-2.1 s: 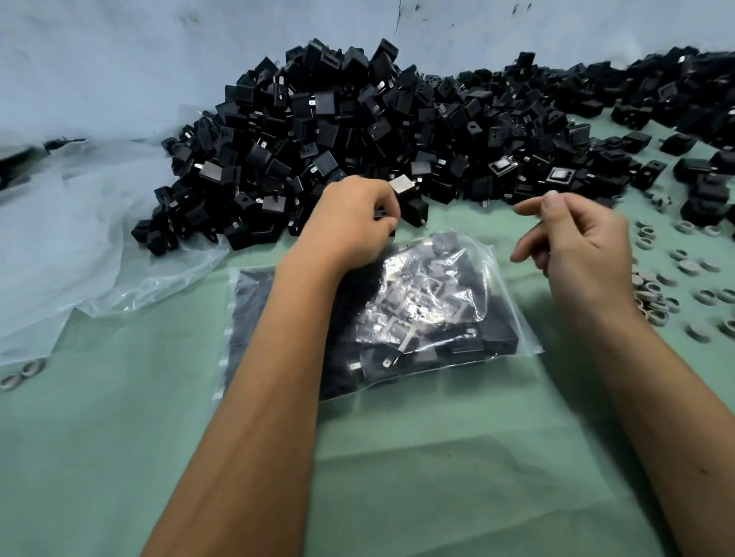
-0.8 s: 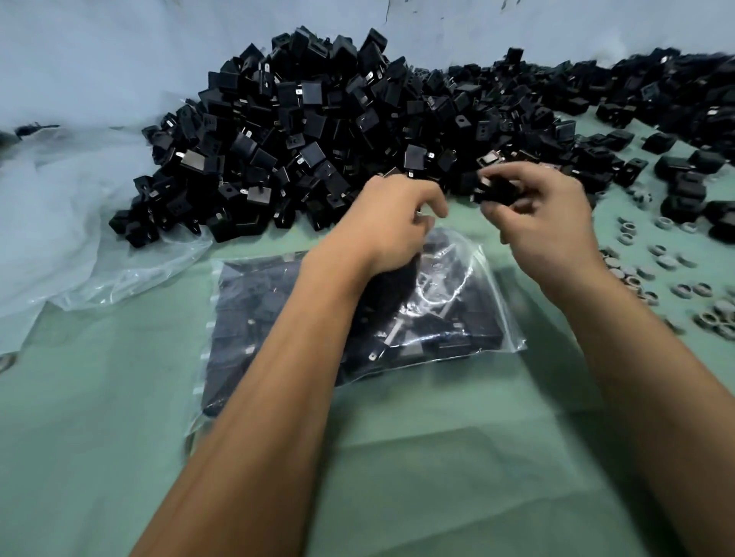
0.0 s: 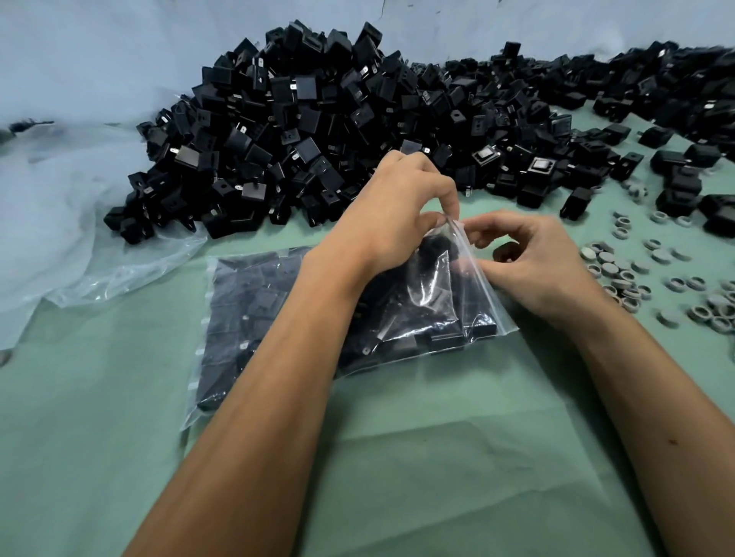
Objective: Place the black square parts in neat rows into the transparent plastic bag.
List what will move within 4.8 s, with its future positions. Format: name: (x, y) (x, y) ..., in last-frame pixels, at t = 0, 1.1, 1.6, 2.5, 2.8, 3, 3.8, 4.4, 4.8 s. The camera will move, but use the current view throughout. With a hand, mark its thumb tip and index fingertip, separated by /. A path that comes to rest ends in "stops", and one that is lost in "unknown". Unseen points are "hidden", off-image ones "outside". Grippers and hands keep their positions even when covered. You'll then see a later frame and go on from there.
black square part: hidden hidden hidden (475, 207) (475, 240) (465, 244) hidden hidden hidden
left hand: (443, 215)/(454, 213) (308, 219)/(324, 219) (276, 209)/(291, 199) (407, 210)/(433, 203) (435, 232)/(462, 235) (437, 226)/(450, 223) (441, 217)/(454, 217) (408, 222)/(415, 219) (420, 228)/(422, 228)
right hand: (450, 263)/(453, 231) (454, 168)/(435, 170) (314, 210)/(296, 207) (466, 217)/(468, 192) (471, 260)/(482, 219) (459, 265)/(465, 218) (467, 239)/(455, 218) (484, 236)/(482, 234) (450, 266)/(462, 262)

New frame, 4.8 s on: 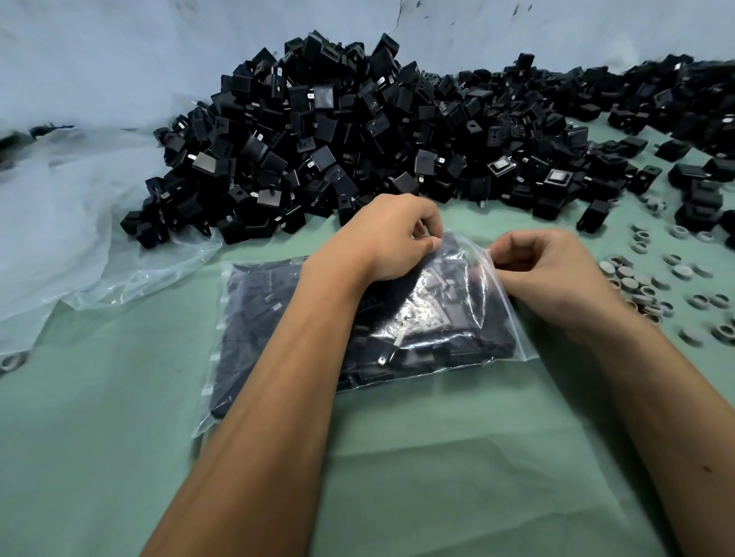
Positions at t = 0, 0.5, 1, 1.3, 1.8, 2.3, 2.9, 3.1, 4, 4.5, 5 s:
transparent zip bag filled with black parts: (367, 320) (367, 319) (367, 320) (368, 319) (366, 319) (373, 324) (355, 388) (397, 418) (403, 408) stops
left hand: (436, 238)/(438, 239) (455, 265)/(446, 247) (459, 268)/(445, 251) (460, 265)/(445, 249) (463, 258)/(451, 231) (510, 246)/(484, 273) (450, 215)/(401, 235) (400, 243)/(349, 254) (428, 260)/(409, 268) (433, 246)/(417, 255) (431, 251)/(421, 260)
right hand: (466, 278)/(479, 273) (476, 277)/(485, 272) (489, 289)/(497, 285) (477, 301)/(487, 288) (457, 298)/(515, 281) (483, 294)/(518, 327) (457, 256)/(483, 273) (413, 248)/(438, 258) (437, 244)/(452, 272) (438, 235)/(446, 261) (437, 239)/(448, 269)

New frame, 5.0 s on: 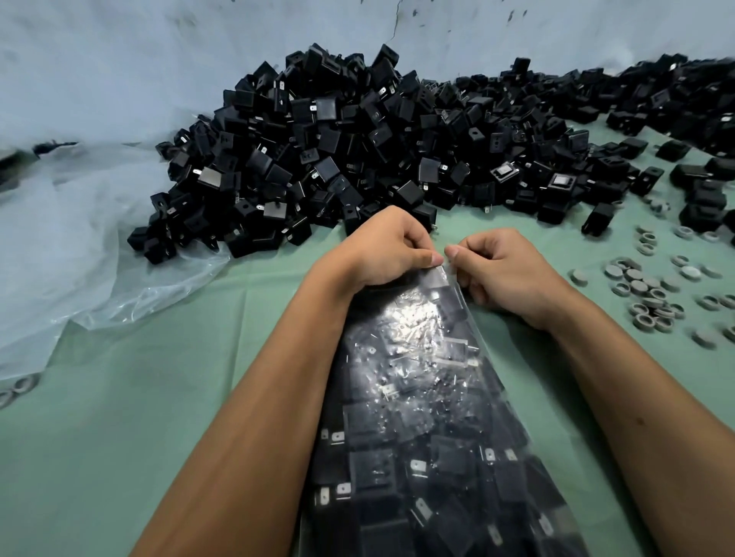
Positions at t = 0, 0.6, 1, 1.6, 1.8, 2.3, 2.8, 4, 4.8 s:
transparent zip bag filled with black parts: (421, 416) (428, 416) (429, 416) (422, 416) (421, 416) (422, 416) (422, 417) (436, 405) (436, 398)
left hand: (439, 259)/(429, 268) (439, 264)/(430, 269) (440, 262)/(427, 266) (439, 267)/(437, 263) (446, 268)/(435, 277) (444, 266)/(425, 277) (440, 268)/(425, 278) (404, 267)/(405, 270) (410, 255)/(389, 274)
right hand: (445, 247)/(456, 277) (445, 258)/(460, 278) (446, 252)/(458, 279) (445, 255)/(453, 274) (446, 250)/(454, 272) (448, 248)/(457, 273) (449, 253)/(458, 276) (427, 255)/(442, 276) (418, 248)/(438, 263)

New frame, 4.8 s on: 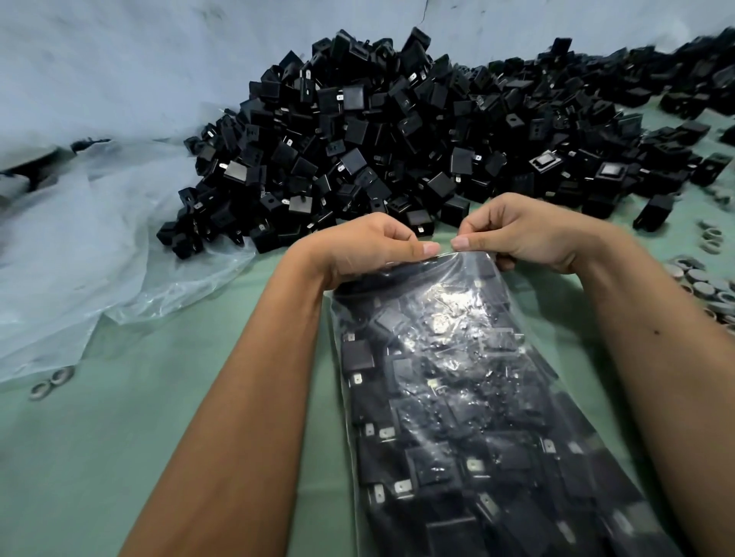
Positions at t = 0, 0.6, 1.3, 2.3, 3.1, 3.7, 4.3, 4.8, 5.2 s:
left hand: (442, 252)/(419, 272) (419, 260)/(414, 268) (409, 280)/(406, 277) (420, 270)/(415, 260) (419, 275)/(412, 272) (421, 273)/(408, 262) (423, 279)/(404, 261) (421, 277)/(407, 267) (442, 266)/(430, 267)
right hand: (451, 245)/(472, 261) (439, 253)/(437, 260) (428, 250)/(422, 268) (430, 264)/(428, 267) (420, 263)/(428, 274) (429, 259)/(421, 250) (427, 270)/(421, 269) (430, 261)/(450, 273) (446, 261)/(452, 265)

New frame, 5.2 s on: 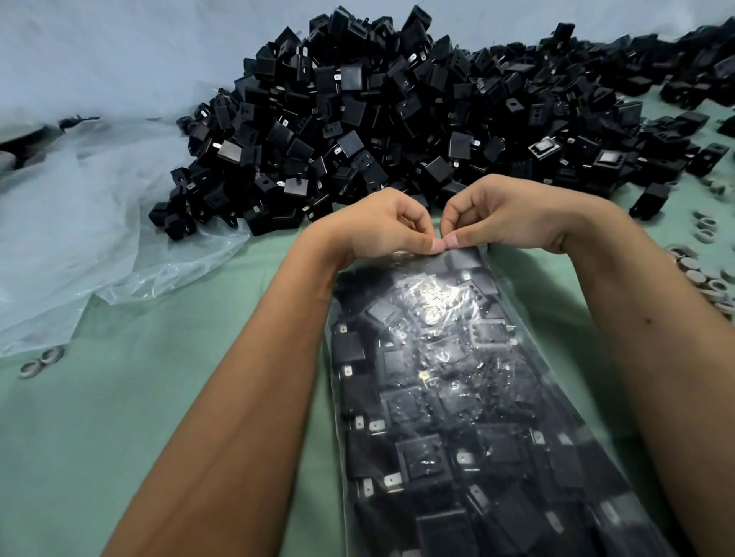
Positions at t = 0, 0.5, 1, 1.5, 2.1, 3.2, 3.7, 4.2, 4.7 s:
transparent zip bag filled with black parts: (461, 400) (458, 408) (455, 416) (454, 416) (457, 409) (458, 411) (466, 410) stops
left hand: (439, 250)/(426, 252) (440, 256)/(429, 257) (435, 265)/(437, 253) (431, 264)/(427, 232) (436, 259)/(427, 226) (378, 270)/(380, 266) (386, 269)/(393, 268) (349, 256)/(335, 278) (326, 280)/(326, 284)
right hand: (443, 246)/(449, 249) (454, 252)/(441, 246) (458, 262)/(456, 251) (442, 259)/(442, 237) (446, 255)/(457, 230) (434, 258)/(434, 242) (405, 261)/(407, 266) (399, 264)/(404, 272) (383, 268)/(388, 280)

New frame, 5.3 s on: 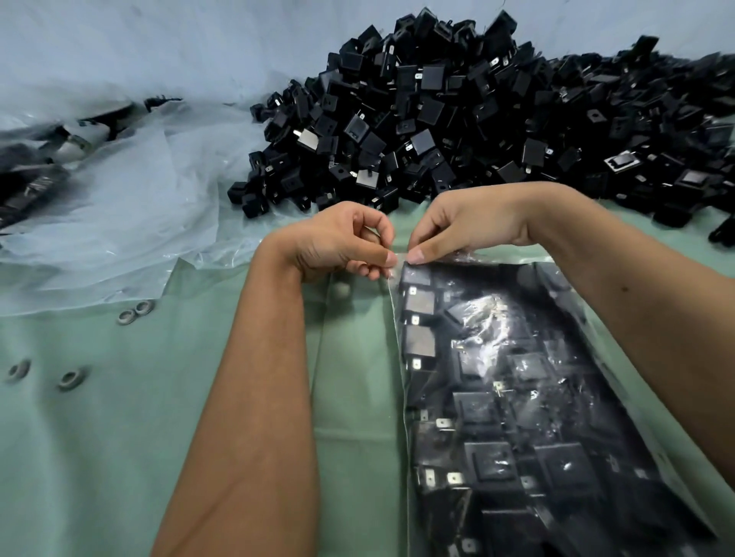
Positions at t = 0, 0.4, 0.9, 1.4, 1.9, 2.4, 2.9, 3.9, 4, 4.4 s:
left hand: (392, 266)/(389, 252) (390, 256)/(379, 235) (384, 264)/(383, 246) (388, 269)/(388, 254) (396, 270)/(396, 261) (385, 271)/(380, 246) (387, 274)/(379, 249) (380, 274)/(375, 254) (393, 269)/(394, 259) (403, 271)/(394, 275)
right hand: (403, 257)/(416, 275) (397, 250)/(400, 260) (387, 259)/(406, 268) (406, 264)/(422, 272) (428, 263)/(434, 271) (399, 259)/(410, 269) (387, 266)/(393, 269) (421, 263)/(432, 271) (420, 262)/(430, 270) (440, 261)/(450, 270)

